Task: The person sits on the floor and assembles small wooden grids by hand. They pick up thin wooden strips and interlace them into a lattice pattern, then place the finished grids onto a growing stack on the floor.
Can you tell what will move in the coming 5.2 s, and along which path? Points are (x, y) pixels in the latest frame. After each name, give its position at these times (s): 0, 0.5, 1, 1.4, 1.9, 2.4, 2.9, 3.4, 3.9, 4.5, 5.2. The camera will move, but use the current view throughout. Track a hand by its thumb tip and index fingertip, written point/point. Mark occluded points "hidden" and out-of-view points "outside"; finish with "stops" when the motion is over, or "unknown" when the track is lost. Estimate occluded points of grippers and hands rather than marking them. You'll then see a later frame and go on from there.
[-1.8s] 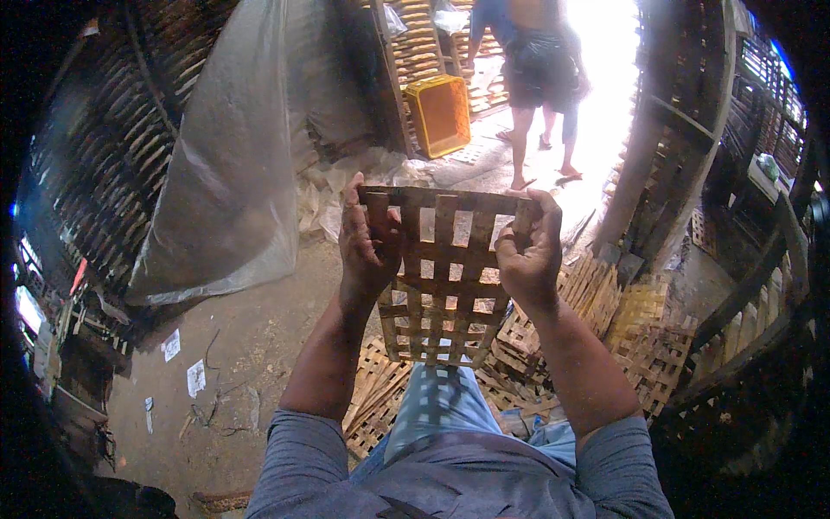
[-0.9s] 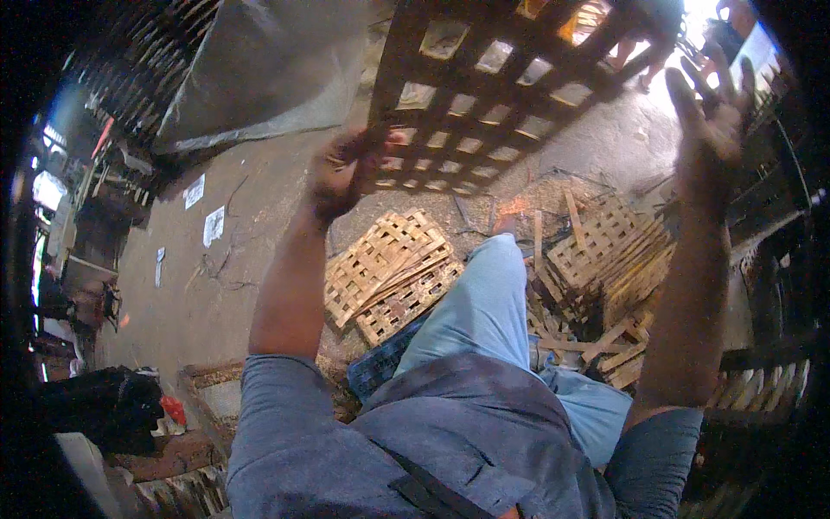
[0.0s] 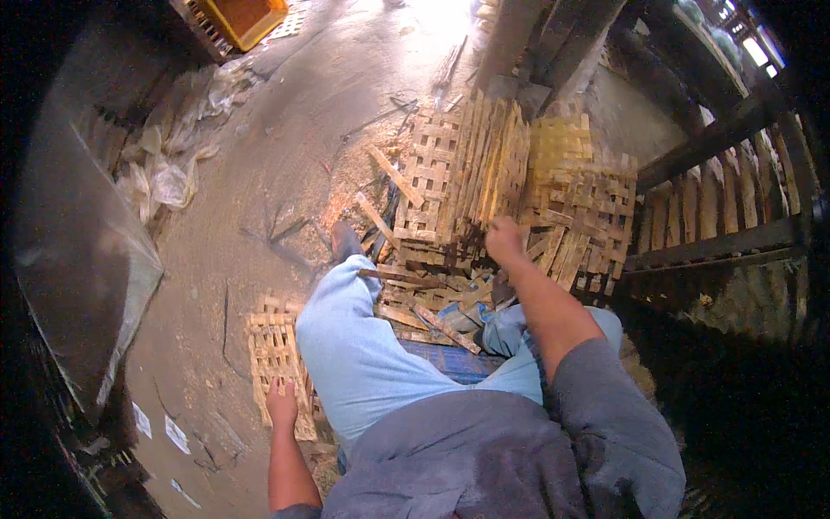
finished woven wooden grid: (278, 361) (281, 327) stops
wide-slat unfinished wooden grid: (590, 221) (590, 221) (590, 218) (586, 214) (635, 162) (588, 204) stops
bundle of woven wooden grids: (503, 169) (503, 169) (503, 169) (503, 169) (503, 169) (503, 169) (503, 169) (503, 169) (506, 164) (506, 164) (530, 172)
left hand: (288, 383)/(277, 378) (329, 325)/(302, 298) (338, 320)/(311, 294) (341, 318)/(315, 292) (370, 289)/(349, 260) (398, 241)/(382, 224) (422, 233)/(403, 216) (430, 244)/(411, 225) (429, 239)/(409, 221) (429, 237)/(409, 218) (434, 231)/(413, 210)
right hand: (486, 229)/(487, 224) (496, 199)/(505, 189) (602, 222)/(609, 225) (613, 221)/(616, 222) (670, 204)/(665, 196) (610, 200)/(616, 195) (469, 206)/(501, 172) (468, 205)/(508, 178) (481, 209)/(516, 191) (483, 212)/(515, 190) (538, 181)/(548, 179)

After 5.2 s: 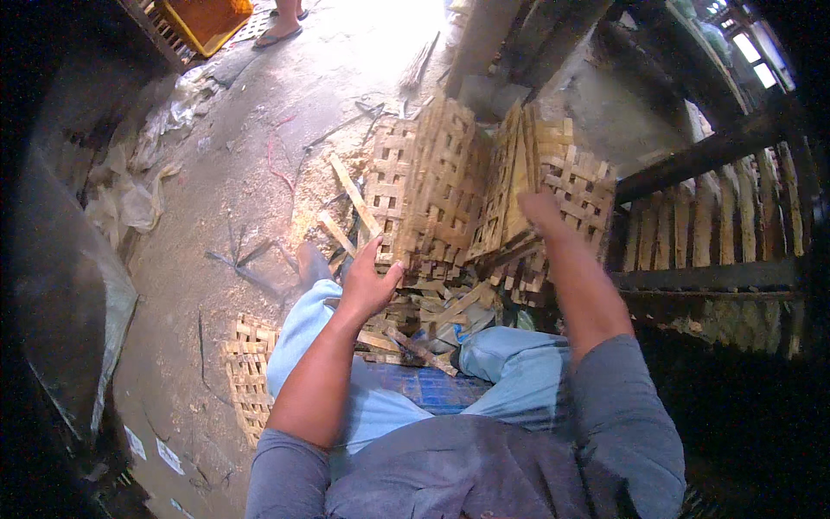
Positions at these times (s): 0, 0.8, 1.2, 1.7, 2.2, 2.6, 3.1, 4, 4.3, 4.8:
bundle of woven wooden grids: (511, 188) (606, 342) (625, 457) (638, 391) (620, 380) stops
stained open-weave wooden grid: hidden hidden hidden hidden (447, 185) (447, 185) (532, 189) (472, 191) (468, 190) (454, 178)
left hand: (400, 266)/(377, 240) (381, 270)/(360, 249) (354, 238)/(338, 220) (316, 266)/(299, 245) (348, 273)/(332, 260) (411, 278)/(394, 260) (424, 258)/(411, 244) (437, 360)/(407, 227) (456, 348)/(422, 227) (360, 307)/(381, 237)
right hand: (520, 199)/(531, 195) (665, 379)/(648, 361) (648, 486)/(638, 461) (652, 407)/(648, 398) (612, 358)/(609, 356) (489, 236)/(503, 231) (569, 221)/(565, 210) (525, 252)/(518, 252) (516, 256)/(505, 258) (524, 254)/(513, 239)

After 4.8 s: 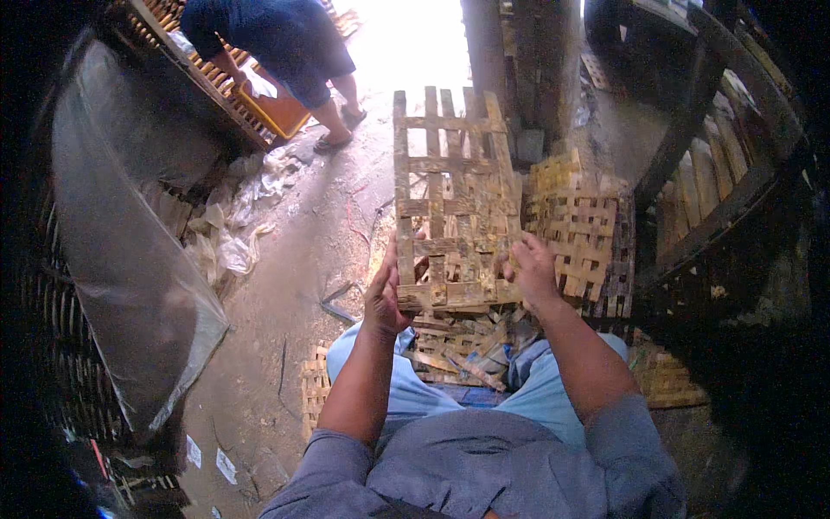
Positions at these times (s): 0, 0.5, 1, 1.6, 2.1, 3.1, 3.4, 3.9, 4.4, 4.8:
stained open-weave wooden grid: (456, 201) (447, 202) (436, 200) (444, 281) (429, 266) (344, 259) stops
pale wooden strip: (476, 371) (476, 371) (476, 371) (476, 371) (476, 371) (471, 341) (465, 354) (454, 348) stops
left hand: (382, 263)/(403, 234) (400, 257)/(406, 241) (387, 260)/(399, 246) (382, 246)/(388, 252) (380, 246)/(386, 250) (305, 252)/(309, 262) (307, 252)/(314, 263) (308, 252)/(308, 258) stops
right hand: (515, 245)/(508, 237) (490, 311)/(484, 244) (501, 303)/(477, 255) (501, 252)/(512, 221) (503, 224)/(502, 219) (497, 344)/(494, 344) (489, 352)/(494, 351) (501, 360)/(501, 356) (501, 348)/(504, 344) (486, 350)/(489, 350)

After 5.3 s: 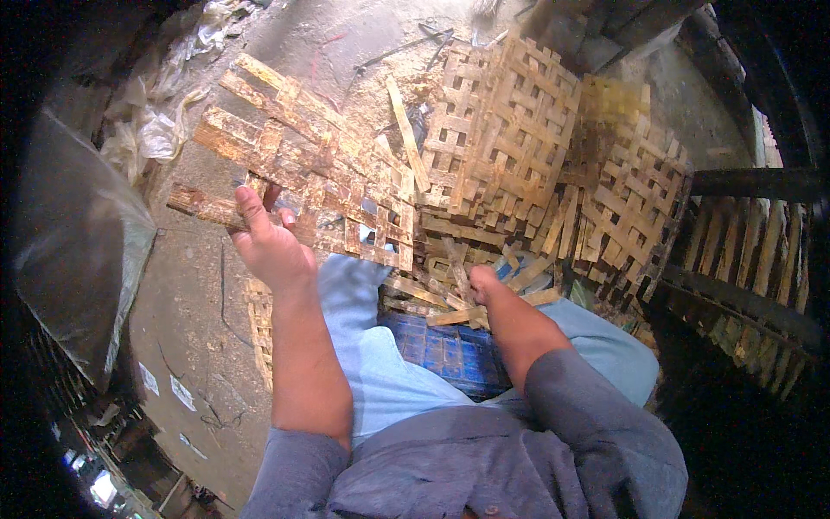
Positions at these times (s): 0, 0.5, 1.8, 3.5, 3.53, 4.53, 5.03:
stained open-weave wooden grid: (309, 169) (306, 167) (370, 191) (399, 238) (396, 238) (272, 193) (269, 200)

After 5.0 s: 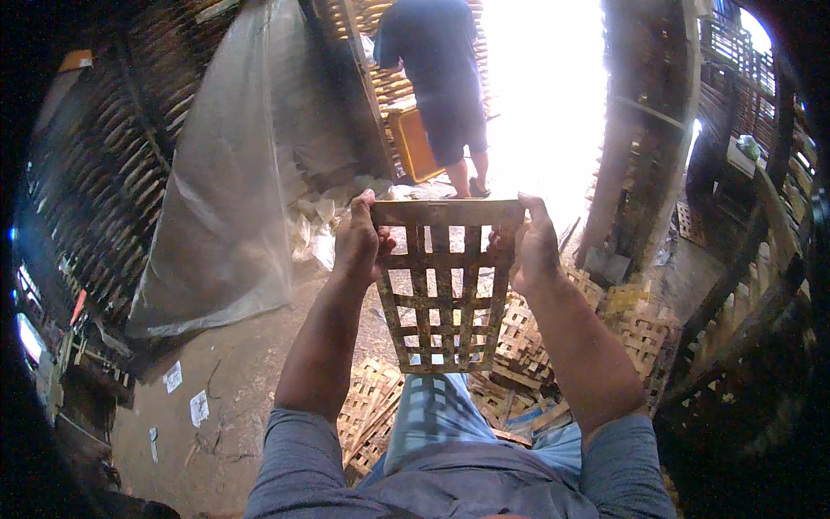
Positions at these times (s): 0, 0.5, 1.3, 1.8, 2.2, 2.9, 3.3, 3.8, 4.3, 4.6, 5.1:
stained open-weave wooden grid: (445, 283) (444, 284) (440, 214) (319, 376) (372, 369) stops
flat weathered wooden strip: (446, 211) (449, 213) (463, 114) hidden hidden hidden hidden hidden hidden hidden hidden
long dark wooden strip: hidden hidden hidden hidden (482, 376) (482, 376) (482, 376) (482, 376) (482, 376) (497, 394) (492, 416)
left hand: (364, 191)/(378, 208) (365, 191)/(378, 209) (363, 281)/(367, 272) (320, 406)/(316, 391) (381, 368)/(364, 355) (445, 364)/(429, 344) (445, 362)/(433, 344) (439, 367)/(427, 350) (436, 368)/(422, 350) (430, 370)/(418, 352) (426, 370)/(414, 352)
right hand: (526, 190)/(502, 203) (499, 233)/(519, 199) (523, 173)/(557, 136) (583, 274)/(590, 256) (598, 346)/(595, 349) (517, 417)/(517, 419) (514, 428)/(513, 429) (521, 409)/(520, 409) (511, 402)/(508, 401) (495, 409)/(497, 405) (499, 432)/(495, 429)

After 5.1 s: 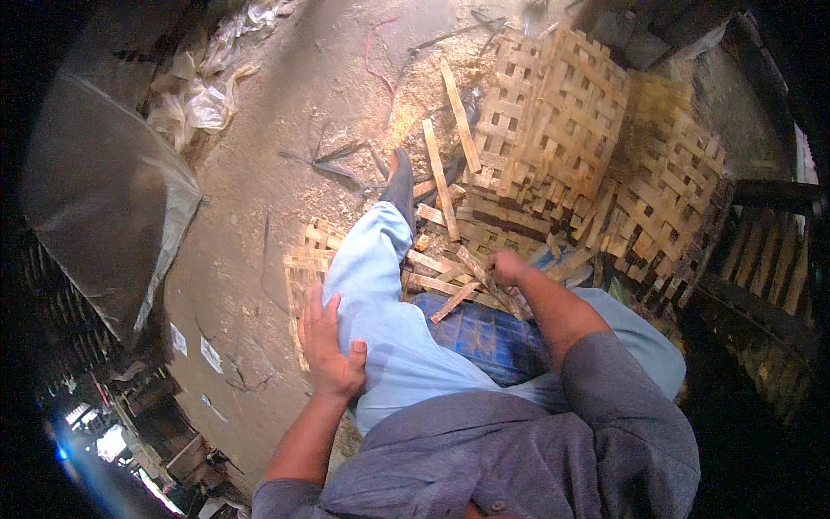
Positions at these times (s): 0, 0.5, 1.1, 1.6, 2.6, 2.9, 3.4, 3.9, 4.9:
flat tan wooden strip: hidden (565, 270) (529, 256) (667, 173) (582, 171) (574, 154) (608, 127) (689, 177) hidden
woven wooden grid with loose ends: (571, 119) (571, 119) (571, 119) (571, 119) (569, 120) (571, 115) (582, 114) (637, 263) (262, 436)
left hand: (364, 338)/(334, 295) (358, 335)/(329, 294) (379, 331)/(344, 283) (384, 317)/(351, 274) (385, 314)/(352, 275) (384, 312)/(353, 273) (387, 310)/(353, 273) (517, 365)/(536, 326) unknown
right hand: (500, 278)/(494, 272) (489, 269)/(483, 261) (562, 257)/(563, 248) (657, 197)/(649, 191) (558, 197)/(562, 201) (557, 183)/(559, 185) (593, 154)/(595, 157) (718, 245)/(695, 225) unknown

